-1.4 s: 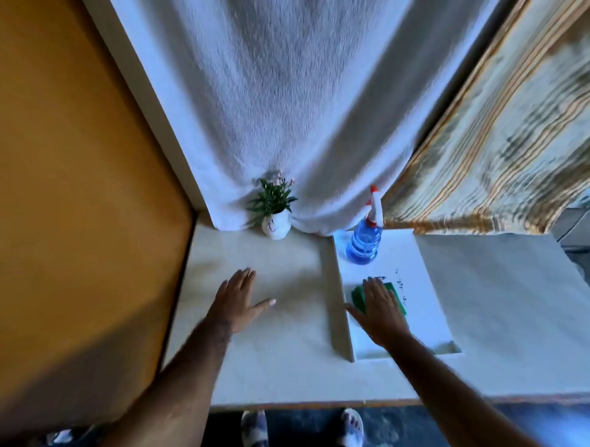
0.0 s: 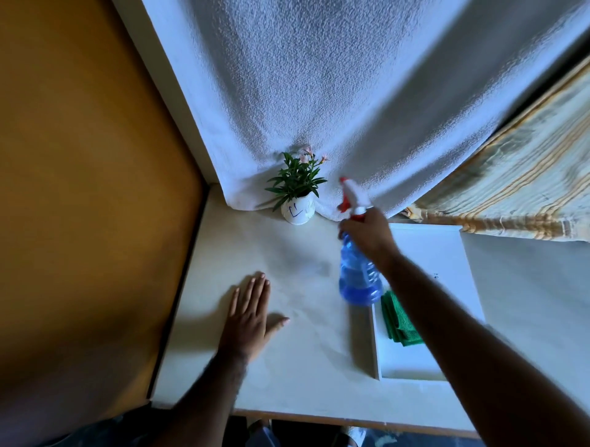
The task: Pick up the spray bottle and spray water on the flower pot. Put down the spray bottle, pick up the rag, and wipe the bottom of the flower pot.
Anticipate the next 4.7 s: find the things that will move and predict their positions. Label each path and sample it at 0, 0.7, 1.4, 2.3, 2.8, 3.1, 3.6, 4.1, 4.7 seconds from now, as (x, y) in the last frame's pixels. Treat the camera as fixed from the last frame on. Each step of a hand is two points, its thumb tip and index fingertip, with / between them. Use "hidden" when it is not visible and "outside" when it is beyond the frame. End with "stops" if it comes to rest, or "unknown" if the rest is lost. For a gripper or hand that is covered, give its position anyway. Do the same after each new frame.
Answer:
blue spray bottle: (358, 253) (322, 274) (342, 252) (410, 234) stops
green folded rag: (403, 319) (403, 319) (403, 319) (403, 319) (403, 319) (410, 313) (294, 247) (285, 220) (282, 223)
right hand: (343, 228)/(337, 215) (297, 235)/(304, 242) (334, 224)/(330, 218) (396, 213)/(408, 207) (399, 344)/(404, 303) (429, 326)/(404, 297) (300, 252)/(286, 245) (295, 228)/(282, 224) (289, 234)/(275, 231)

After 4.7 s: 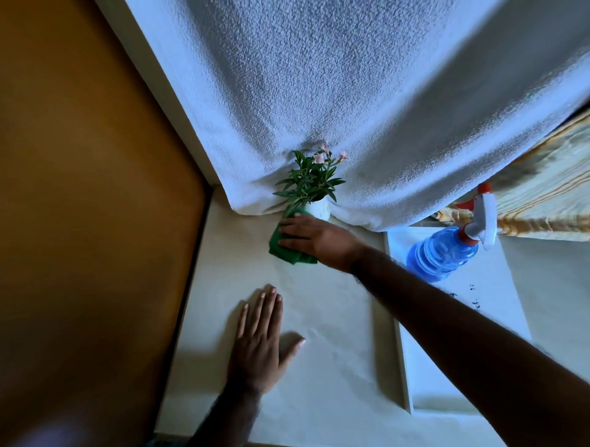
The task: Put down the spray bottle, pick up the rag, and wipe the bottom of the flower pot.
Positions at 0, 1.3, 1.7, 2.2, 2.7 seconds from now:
green folded rag: (294, 237) (311, 237) (310, 242) (315, 249) (306, 236)
right hand: (302, 244)/(286, 241) (316, 241)/(301, 239) (316, 248)/(303, 246) (327, 251)/(309, 250) (317, 242)/(301, 240)

